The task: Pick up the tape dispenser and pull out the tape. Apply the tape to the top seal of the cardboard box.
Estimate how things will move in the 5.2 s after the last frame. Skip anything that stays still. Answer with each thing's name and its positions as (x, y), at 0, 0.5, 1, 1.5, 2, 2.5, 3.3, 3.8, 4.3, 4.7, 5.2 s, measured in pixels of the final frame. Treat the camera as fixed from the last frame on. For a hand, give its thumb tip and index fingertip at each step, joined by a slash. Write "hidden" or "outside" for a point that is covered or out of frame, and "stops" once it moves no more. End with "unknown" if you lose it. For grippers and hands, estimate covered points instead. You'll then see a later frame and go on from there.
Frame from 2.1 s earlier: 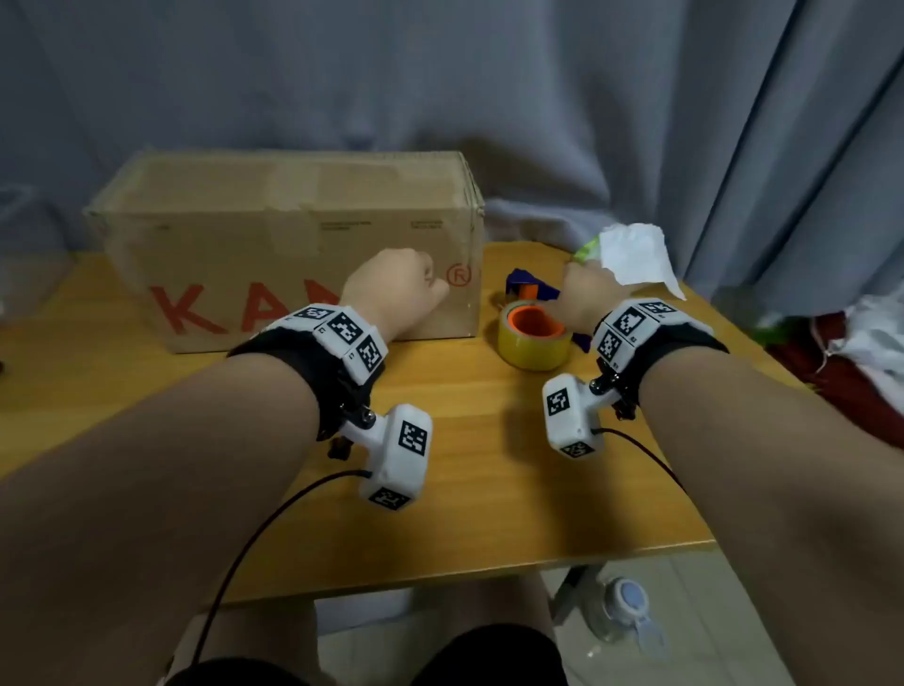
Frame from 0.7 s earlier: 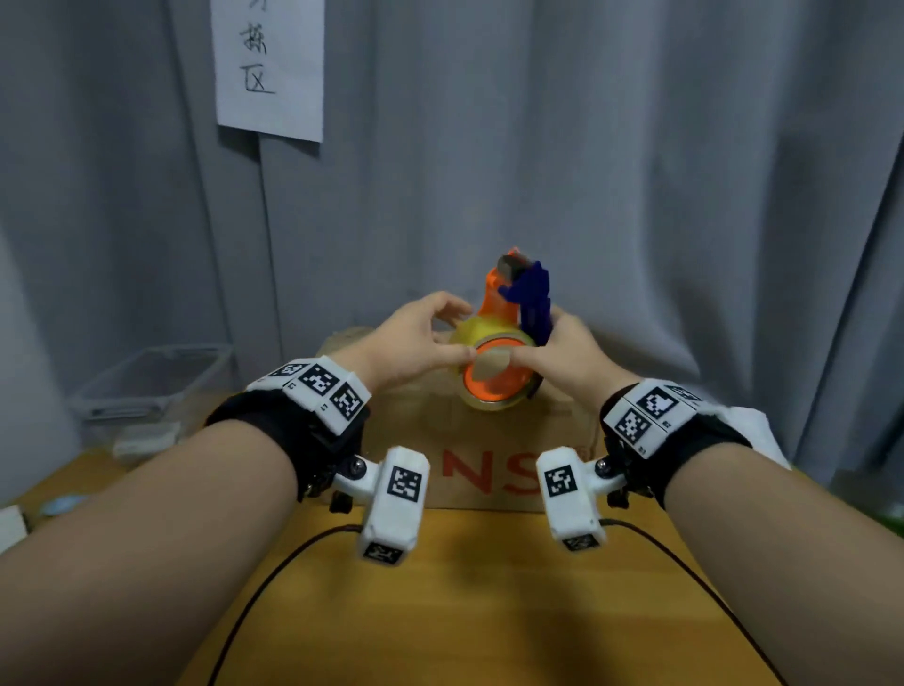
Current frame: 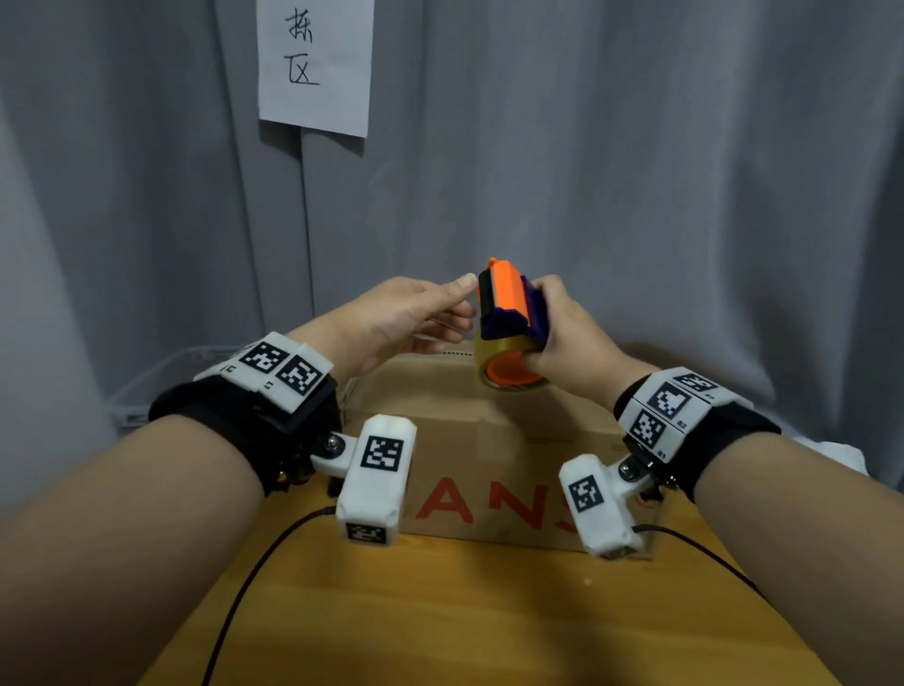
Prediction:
blue and orange tape dispenser: (508, 325) (496, 323) (478, 319) (503, 321) (480, 310) (461, 330) (536, 367) (487, 374) (479, 381) stops
left hand: (473, 276)/(475, 314) (435, 293)/(439, 305) (408, 296)/(411, 305) (386, 281)/(382, 288) (351, 293)/(349, 305) (380, 327)/(363, 330) (408, 360)/(414, 374) (373, 371)/(368, 390) (393, 386)/(368, 419) (404, 395)/(366, 424) (391, 383)/(360, 407)
right hand: (510, 354)/(520, 302) (506, 343)/(482, 249) (482, 333)/(450, 258) (500, 347)/(478, 271) (488, 317)/(451, 259) (467, 314)/(426, 286) (546, 357)/(488, 317) (489, 351)/(424, 333) (475, 360)/(418, 346) stops

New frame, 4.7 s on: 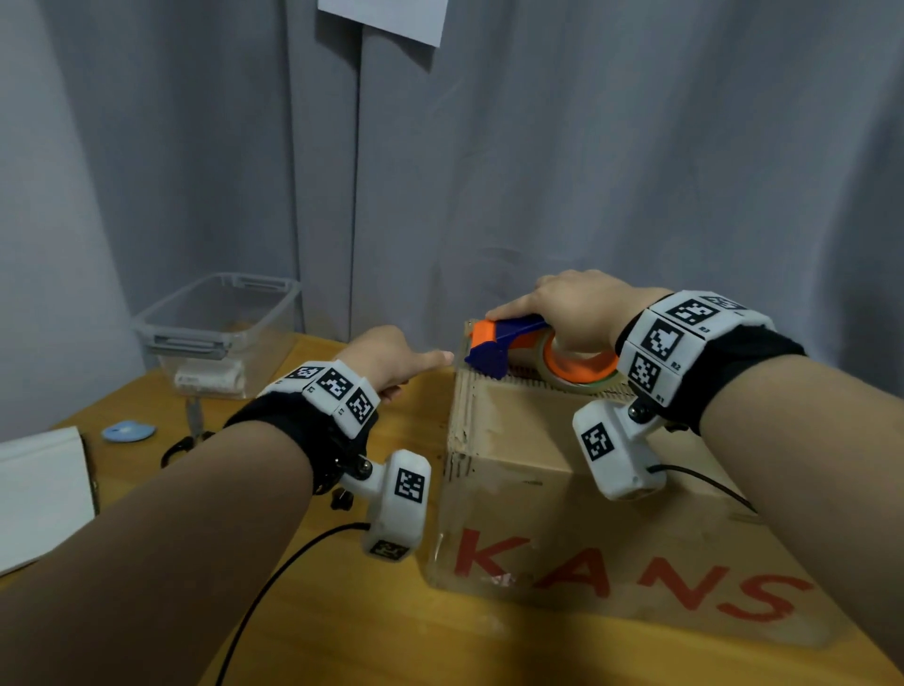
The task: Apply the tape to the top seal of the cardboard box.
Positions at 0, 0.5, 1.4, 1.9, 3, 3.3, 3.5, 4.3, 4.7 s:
blue and orange tape dispenser: (544, 349) (544, 351) (543, 353) (541, 352) (650, 365) (646, 368) (645, 366) (654, 353) (644, 361)
left hand: (454, 352)/(409, 378) (441, 337)/(405, 359) (447, 376)/(384, 367) (432, 299)/(492, 342) (497, 393)/(480, 344) (532, 393)/(502, 350) (583, 412)/(523, 359) (584, 393)/(515, 361) (559, 396)/(495, 351)
right hand: (545, 322)/(478, 305) (550, 324)/(480, 304) (536, 323)/(476, 304) (538, 324)/(475, 305) (647, 342)/(582, 318) (644, 345)/(581, 319) (650, 342)/(583, 317) (686, 372)/(687, 400) (694, 389)/(706, 420)

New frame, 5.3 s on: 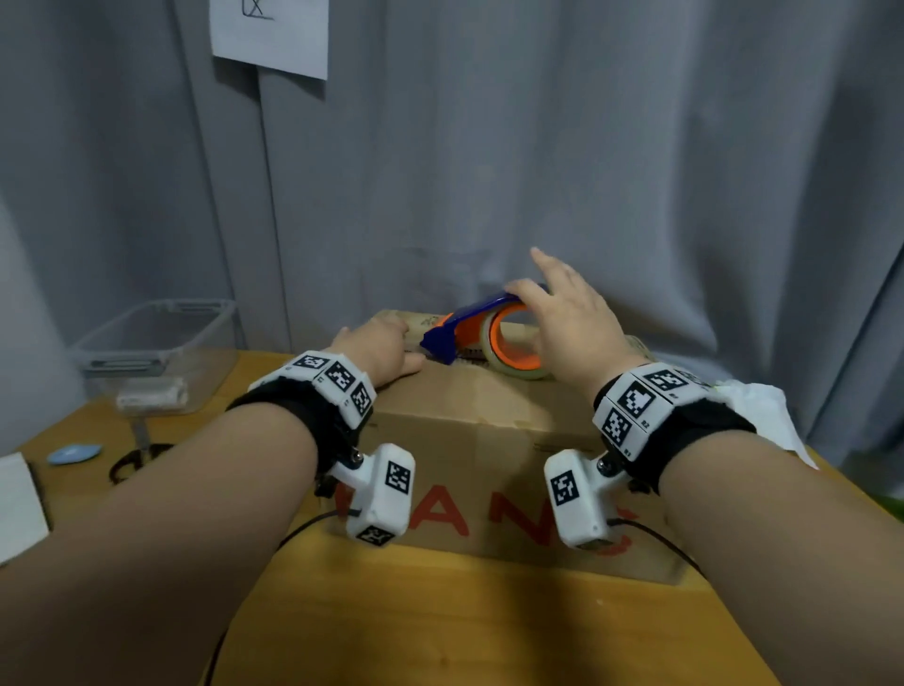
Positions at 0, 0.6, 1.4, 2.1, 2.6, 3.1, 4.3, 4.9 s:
blue and orange tape dispenser: (493, 335) (498, 332) (588, 338) (586, 331) (591, 330) (525, 324) (523, 321) (576, 335)
cardboard box with red KANS lettering: (508, 446) (508, 446) (508, 446) (520, 442) (511, 441) (453, 435) stops
left hand: (423, 357)/(405, 327) (449, 356)/(448, 337) (447, 357)/(429, 333) (536, 368)/(512, 343) (537, 367)/(504, 343) (476, 359)/(449, 332) (471, 362)/(449, 321) (464, 362)/(436, 330)
right hand: (532, 322)/(512, 287) (500, 316)/(457, 291) (592, 321)/(543, 299) (600, 320)/(567, 256) (607, 322)/(608, 301) (540, 313)/(553, 297) (522, 304)/(475, 281) (579, 314)/(526, 292)

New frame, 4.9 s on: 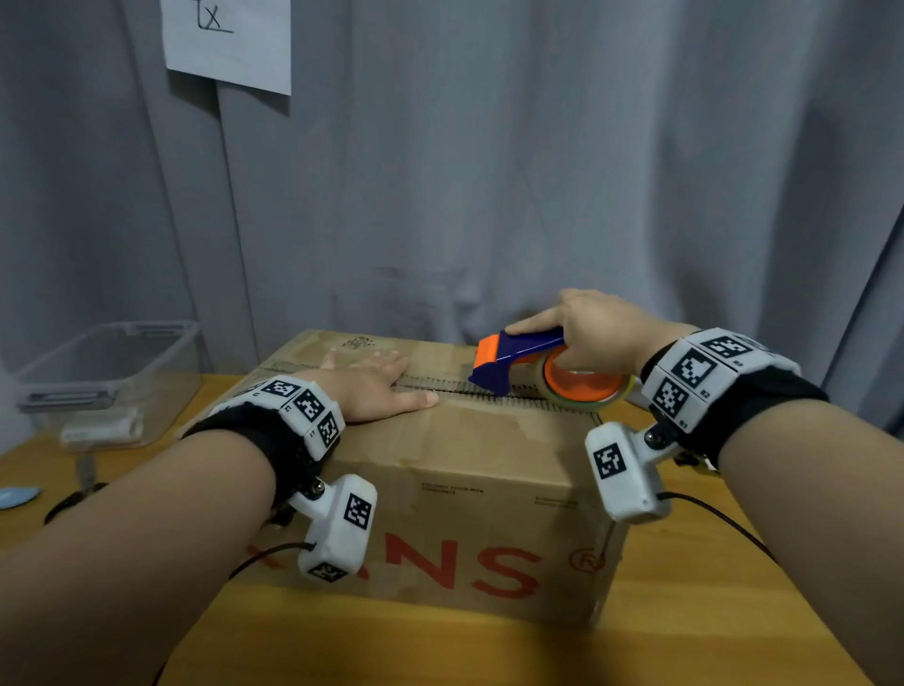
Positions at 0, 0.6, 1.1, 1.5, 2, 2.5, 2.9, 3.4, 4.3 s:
blue and orange tape dispenser: (551, 365) (551, 361) (572, 371) (575, 358) (639, 366) (644, 391) (627, 405) (601, 398) (695, 394)
cardboard box with red KANS lettering: (421, 474) (413, 469) (406, 471) (408, 469) (406, 466) (406, 466) (404, 463) (374, 460) (373, 456)
left hand: (434, 394)/(406, 357) (486, 409)/(459, 364) (479, 405)/(449, 363) (513, 407)/(479, 373) (495, 400)/(465, 364) (541, 407)/(507, 371) (532, 403)/(505, 369) (538, 405)/(512, 371) (536, 408)/(505, 374)
right hand: (553, 342)/(498, 319) (549, 340)/(494, 320) (567, 347)/(516, 326) (571, 337)/(517, 317) (636, 344)/(582, 319) (642, 380)/(598, 343) (625, 409)/(612, 353) (604, 393)/(577, 341) (689, 382)/(642, 346)

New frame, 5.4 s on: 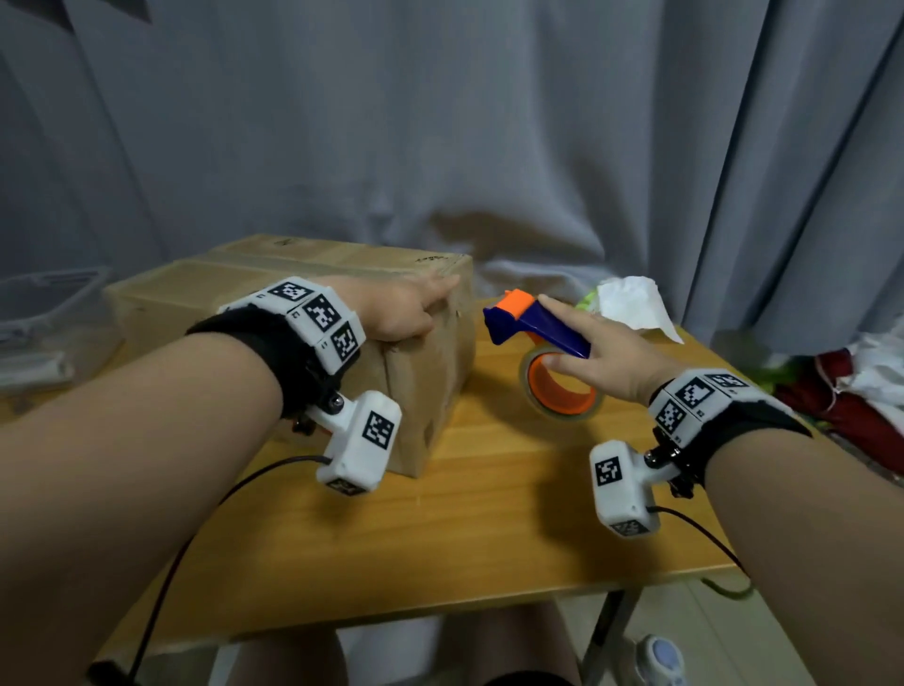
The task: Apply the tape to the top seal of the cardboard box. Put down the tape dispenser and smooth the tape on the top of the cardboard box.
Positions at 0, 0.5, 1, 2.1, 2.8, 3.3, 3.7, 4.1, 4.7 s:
blue and orange tape dispenser: (548, 354) (536, 368) (505, 383) (527, 367) (520, 393) stops
left hand: (422, 319)/(451, 271) (386, 313)/(395, 274) (408, 315)/(427, 283) (404, 318)/(426, 283) (409, 316)/(413, 274) (399, 308)/(404, 289) (403, 312)/(407, 286) (400, 310)/(409, 278) (428, 337)/(419, 299)
right hand: (541, 354)/(541, 289) (528, 355)/(518, 292) (484, 366)/(469, 324) (508, 344)/(511, 310) (499, 334)/(527, 321) (426, 345)/(449, 311) (468, 348)/(472, 342) (429, 325)/(435, 314) (470, 359)/(457, 318)

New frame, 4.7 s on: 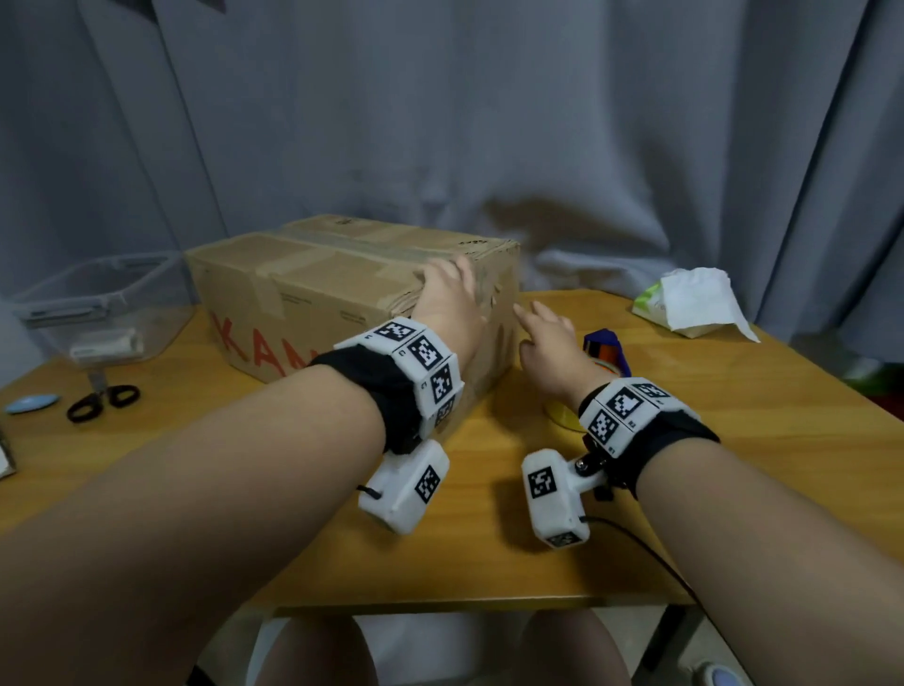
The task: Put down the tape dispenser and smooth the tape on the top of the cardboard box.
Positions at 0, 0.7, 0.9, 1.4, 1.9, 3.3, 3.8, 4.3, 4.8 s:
cardboard box with red KANS lettering: (356, 311) (348, 317) (350, 317) (359, 308) (365, 299) (365, 299) (365, 299) (366, 309) (354, 337)
left hand: (486, 317)/(477, 279) (396, 272)/(398, 258) (485, 272)/(479, 273) (446, 246)/(445, 245) (403, 247)/(406, 246) (289, 239)/(280, 233) (382, 247)/(379, 241) (473, 317)/(478, 259) (517, 341)/(470, 302)
right hand: (528, 344)/(514, 301) (419, 271)/(467, 246) (484, 263)/(485, 261) (493, 262)/(501, 276) (412, 251)/(446, 243) (366, 245)/(371, 243) (441, 228)/(451, 233) (507, 245)/(511, 255) (528, 296)/(494, 273)

